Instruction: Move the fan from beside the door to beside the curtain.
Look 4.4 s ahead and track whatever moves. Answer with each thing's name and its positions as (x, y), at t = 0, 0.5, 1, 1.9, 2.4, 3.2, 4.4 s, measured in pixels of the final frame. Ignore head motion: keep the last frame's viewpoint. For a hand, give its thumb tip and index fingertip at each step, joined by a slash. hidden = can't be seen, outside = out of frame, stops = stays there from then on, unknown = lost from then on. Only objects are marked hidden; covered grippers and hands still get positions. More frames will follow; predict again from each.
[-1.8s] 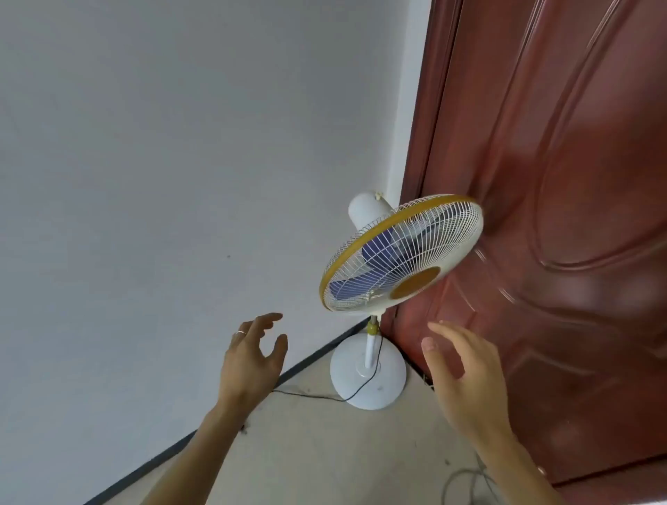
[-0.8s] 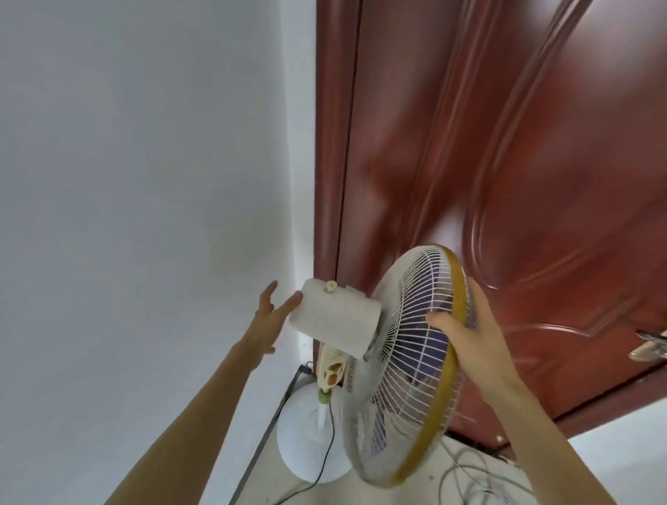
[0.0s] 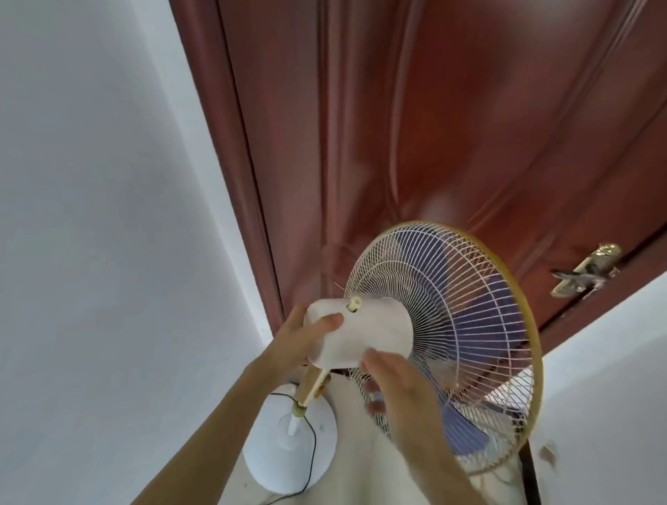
white and yellow pedestal fan: (349, 354) (376, 370) (401, 354) (406, 348) (398, 373) hidden hidden
left hand: (341, 316)/(329, 309) (337, 338)/(345, 338) (360, 411)/(345, 363) (349, 419)/(337, 387) (342, 477)/(311, 430) unknown
right hand: (358, 350)/(358, 361) (414, 328)/(395, 340) (461, 326)/(425, 325) (355, 384)/(368, 364) (343, 452)/(346, 420) unknown

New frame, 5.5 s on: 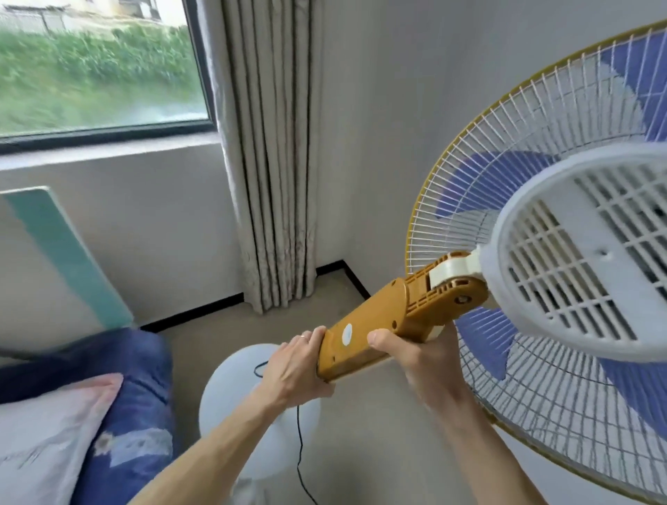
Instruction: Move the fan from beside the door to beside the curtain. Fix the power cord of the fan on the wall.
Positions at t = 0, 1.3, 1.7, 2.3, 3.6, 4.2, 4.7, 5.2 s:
white and yellow pedestal fan: (448, 292) (400, 242) (386, 245) (372, 228) (348, 224) (358, 219) (351, 214) (344, 205)
left hand: (334, 386)/(328, 331) (346, 253)/(344, 244) (333, 250)/(332, 247) (332, 253)/(331, 244) (334, 270)/(329, 269) (338, 267)/(333, 266) (338, 261)/(335, 255) (337, 251)/(336, 246)

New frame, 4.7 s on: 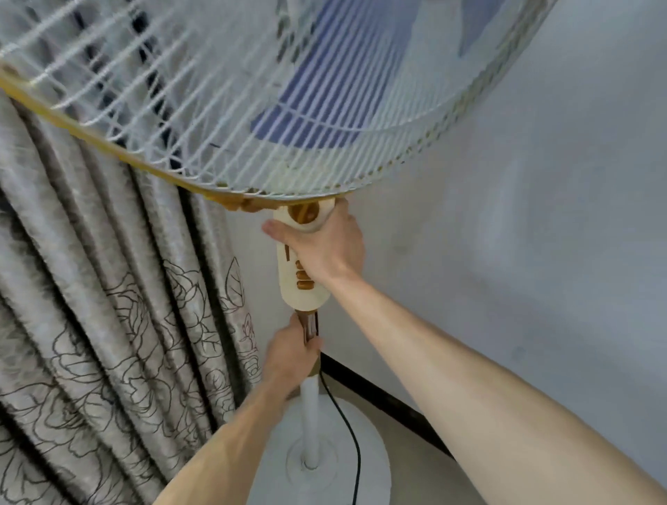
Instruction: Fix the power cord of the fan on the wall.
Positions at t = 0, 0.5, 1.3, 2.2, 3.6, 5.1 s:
white and yellow pedestal fan: (304, 224) (284, 218) (279, 247) (263, 262) stops
black power cord: (356, 446) (356, 446) (356, 446) (401, 422) (409, 282) (418, 237)
left hand: (318, 334)/(304, 321) (303, 310)/(298, 300) (311, 395)/(308, 360) (381, 411)/(378, 401) (406, 287)/(389, 289) (385, 247)/(377, 252)
right hand: (261, 222)/(318, 205) (260, 202)/(302, 196) (365, 335)/(362, 323) (388, 461)/(394, 491) (403, 292)/(408, 300) (433, 267)/(422, 285)

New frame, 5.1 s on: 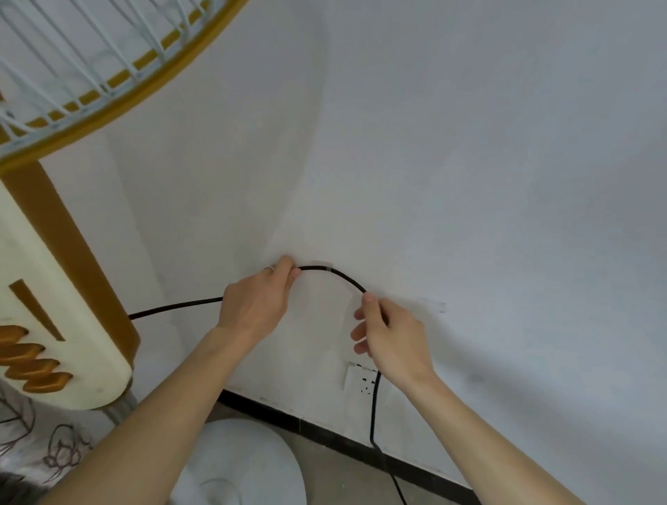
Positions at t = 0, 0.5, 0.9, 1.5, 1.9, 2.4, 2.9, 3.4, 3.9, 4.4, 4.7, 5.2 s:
black power cord: (354, 282) (344, 272) (354, 286) (395, 361) (422, 326) (437, 320) (433, 310) (437, 306) (446, 310) (464, 314) (473, 325) (485, 368)
left hand: (295, 267)/(284, 272) (270, 265)/(261, 275) (259, 272)/(248, 274) (378, 306)/(363, 301) (377, 279)/(364, 278) (400, 298)/(390, 292) (405, 290)/(382, 293) (397, 288)/(373, 287) (392, 287)/(372, 285) (412, 294)/(412, 295) (403, 295)/(415, 295) (454, 331)/(473, 335)
right hand: (369, 294)/(356, 321) (363, 272)/(352, 298) (345, 299)/(345, 318) (410, 404)/(434, 431) (480, 351)/(488, 392) (481, 321)/(524, 362) (462, 291)/(492, 327) (471, 300)/(477, 340) (487, 328)/(474, 366) (489, 324)/(478, 358) (510, 365)/(496, 394) (499, 405)/(489, 444)

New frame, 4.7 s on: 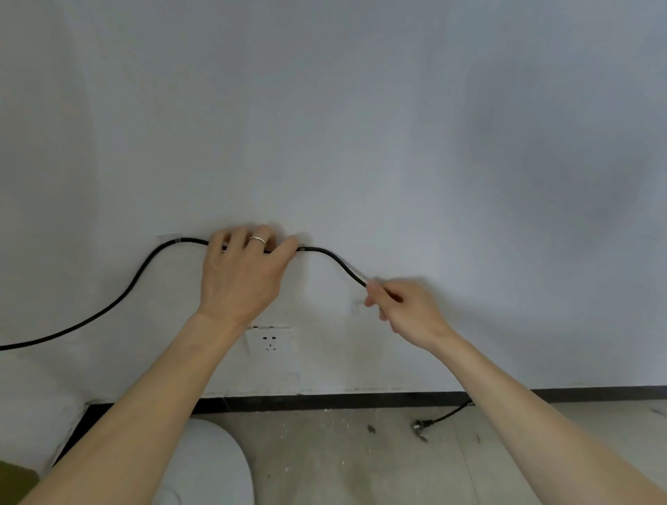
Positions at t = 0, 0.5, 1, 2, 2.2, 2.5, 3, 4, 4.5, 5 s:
black power cord: (331, 255) (351, 290) (328, 258) (327, 259) (328, 260) (328, 263) (333, 251) (362, 293) (365, 296) (369, 296)
left hand: (267, 246)/(277, 243) (321, 266)/(337, 264) (336, 280)/(348, 289) (323, 291)/(341, 294) (318, 285)/(344, 290) (321, 289)/(349, 288) (313, 418)/(298, 391) (303, 425)/(305, 417) (286, 401)/(286, 412) (284, 386)/(279, 396)
right hand: (371, 280)/(366, 308) (374, 317)/(371, 350) (370, 313)/(370, 343) (353, 325)/(342, 354) (349, 325)/(334, 347) (349, 362)/(339, 375) (326, 348)/(319, 358) (317, 353)/(305, 373) (314, 363)/(313, 369) (315, 363)/(313, 374)

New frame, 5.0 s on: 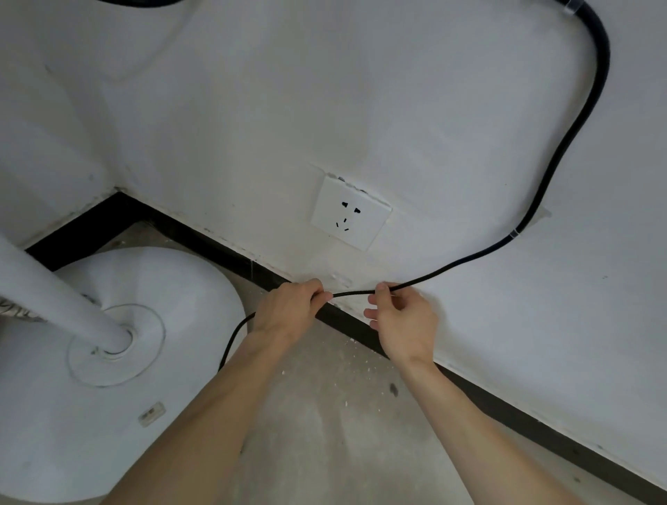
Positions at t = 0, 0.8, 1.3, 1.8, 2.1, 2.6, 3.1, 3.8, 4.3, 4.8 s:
black power cord: (516, 233) (516, 236) (513, 236) (509, 235) (507, 236) (507, 237) (511, 234) (508, 235) (503, 237) (498, 239)
left hand: (327, 288)/(315, 295) (320, 281)/(317, 278) (316, 275)/(305, 275) (300, 273)/(307, 273) (327, 276)/(316, 273) (326, 291)/(319, 290) (317, 283)/(313, 281) (319, 278)/(313, 279) (309, 278)/(306, 276) (294, 273)/(291, 272)
right hand: (383, 281)/(376, 293) (384, 283)/(379, 291) (383, 285)/(380, 298) (385, 284)/(378, 298) (385, 285)/(379, 297) (386, 288)/(380, 301) (382, 285)/(371, 290) (383, 285)/(365, 307) (383, 284)/(365, 309) (381, 281)/(365, 302)

